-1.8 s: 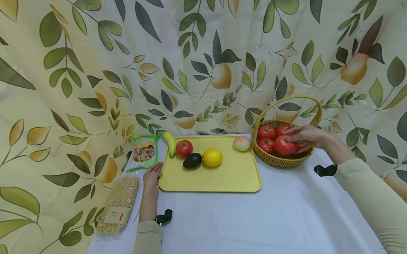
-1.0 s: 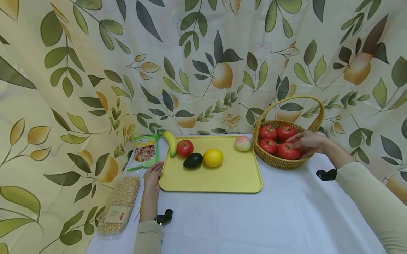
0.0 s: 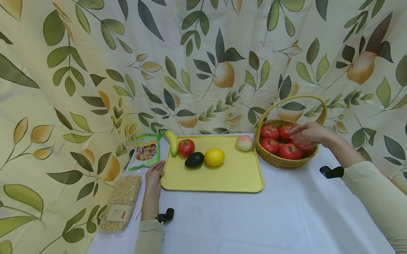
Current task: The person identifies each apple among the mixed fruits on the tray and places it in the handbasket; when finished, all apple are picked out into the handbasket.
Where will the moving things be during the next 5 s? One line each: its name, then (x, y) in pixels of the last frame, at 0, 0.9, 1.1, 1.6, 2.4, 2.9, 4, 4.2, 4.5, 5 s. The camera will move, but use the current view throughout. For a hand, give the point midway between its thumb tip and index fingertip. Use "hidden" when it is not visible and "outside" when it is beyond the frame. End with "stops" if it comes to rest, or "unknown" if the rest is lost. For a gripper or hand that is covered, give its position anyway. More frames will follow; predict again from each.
right hand: (297, 136) (268, 131) (260, 131) (244, 130) (226, 132) (214, 132) (202, 136) (200, 136) (198, 138) (195, 138)

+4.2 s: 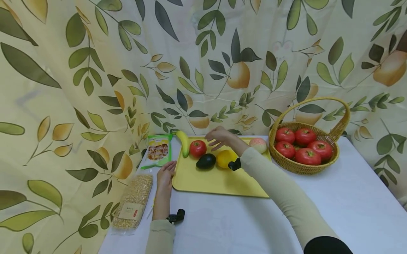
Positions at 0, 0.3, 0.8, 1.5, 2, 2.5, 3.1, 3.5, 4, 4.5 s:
red apple: (198, 149) (198, 149) (198, 149) (200, 148) (201, 144) (203, 143) (213, 141) (222, 142) (232, 141) (244, 141)
right hand: (212, 137) (210, 139) (207, 139) (208, 140) (209, 137) (212, 135) (222, 135) (232, 135) (243, 134) (254, 133)

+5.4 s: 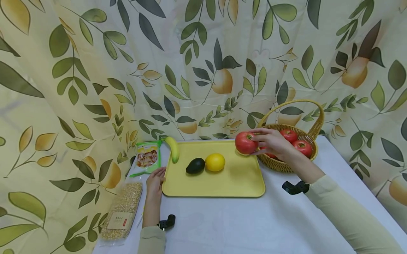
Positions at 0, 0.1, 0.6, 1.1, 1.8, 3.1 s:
red apple: (246, 143) (248, 143) (256, 141) (266, 138) (279, 135) (283, 138)
right hand: (258, 135) (260, 135) (267, 134) (277, 130) (290, 128) (294, 131)

